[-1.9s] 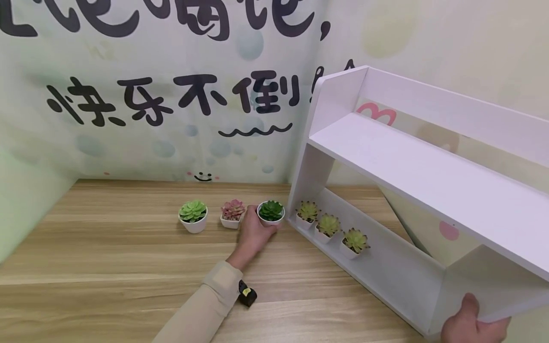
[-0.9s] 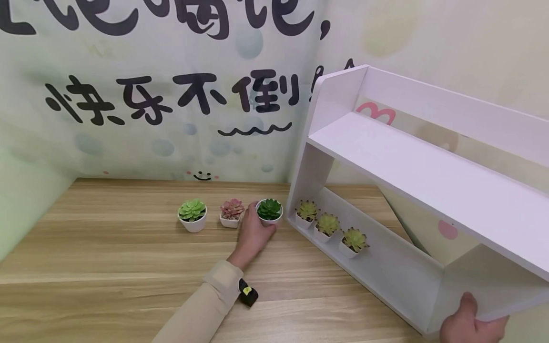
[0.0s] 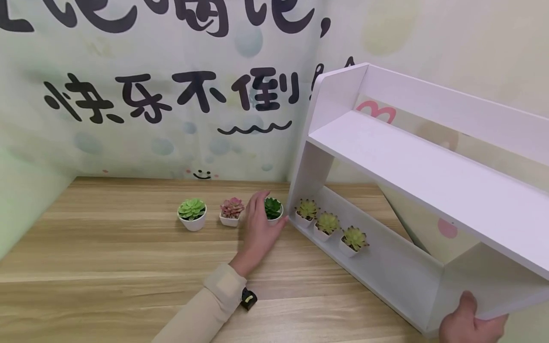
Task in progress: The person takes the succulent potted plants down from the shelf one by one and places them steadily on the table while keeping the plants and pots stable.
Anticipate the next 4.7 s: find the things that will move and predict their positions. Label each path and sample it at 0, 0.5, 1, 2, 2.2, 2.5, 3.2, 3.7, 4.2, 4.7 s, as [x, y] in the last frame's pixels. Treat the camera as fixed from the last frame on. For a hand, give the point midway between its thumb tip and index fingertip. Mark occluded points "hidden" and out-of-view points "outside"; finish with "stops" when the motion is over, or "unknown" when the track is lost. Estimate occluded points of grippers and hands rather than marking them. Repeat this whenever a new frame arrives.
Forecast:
left hand: [278, 204] [295, 214] [297, 221] [301, 218] [302, 218] [303, 216] [303, 214] stops

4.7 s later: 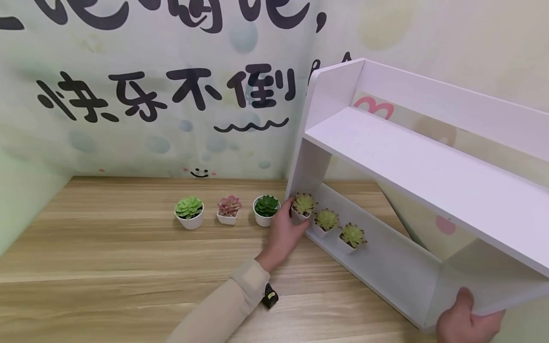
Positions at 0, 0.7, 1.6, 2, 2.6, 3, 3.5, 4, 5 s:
yellow-green succulent in white pot: [302, 207] [296, 212] [269, 218] [255, 225] [230, 229] [211, 231] [196, 235] [192, 238] [187, 238]
left hand: [302, 208] [295, 212] [269, 219] [253, 225] [230, 229] [211, 229] [194, 235] [190, 239] [184, 233]

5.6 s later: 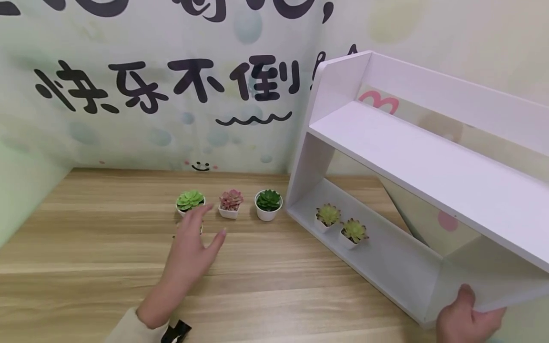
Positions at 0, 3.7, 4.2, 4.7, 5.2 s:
yellow-green succulent in white pot: [326, 218] [309, 216] [291, 219] [270, 223] [254, 227]
left hand: [219, 218] [309, 215] [292, 216] [271, 221] [256, 225]

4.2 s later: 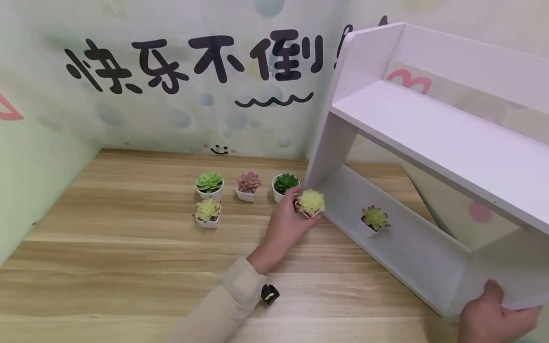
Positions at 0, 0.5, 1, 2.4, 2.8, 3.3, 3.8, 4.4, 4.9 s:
yellow-green succulent in white pot: [310, 204] [288, 207] [272, 211] [253, 210] stops
left hand: [310, 202] [289, 206] [273, 210] [253, 212] [254, 210] [268, 204] [313, 215] [351, 220] [367, 219]

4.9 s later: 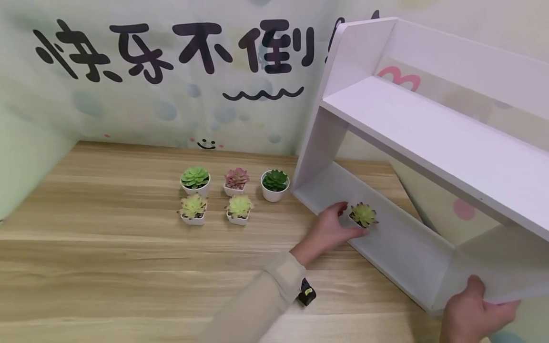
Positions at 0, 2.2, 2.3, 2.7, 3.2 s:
yellow-green succulent in white pot: [362, 217] [320, 208] [312, 208] [296, 211] hidden
left hand: [356, 216] [322, 209] [315, 209] [298, 209] unknown

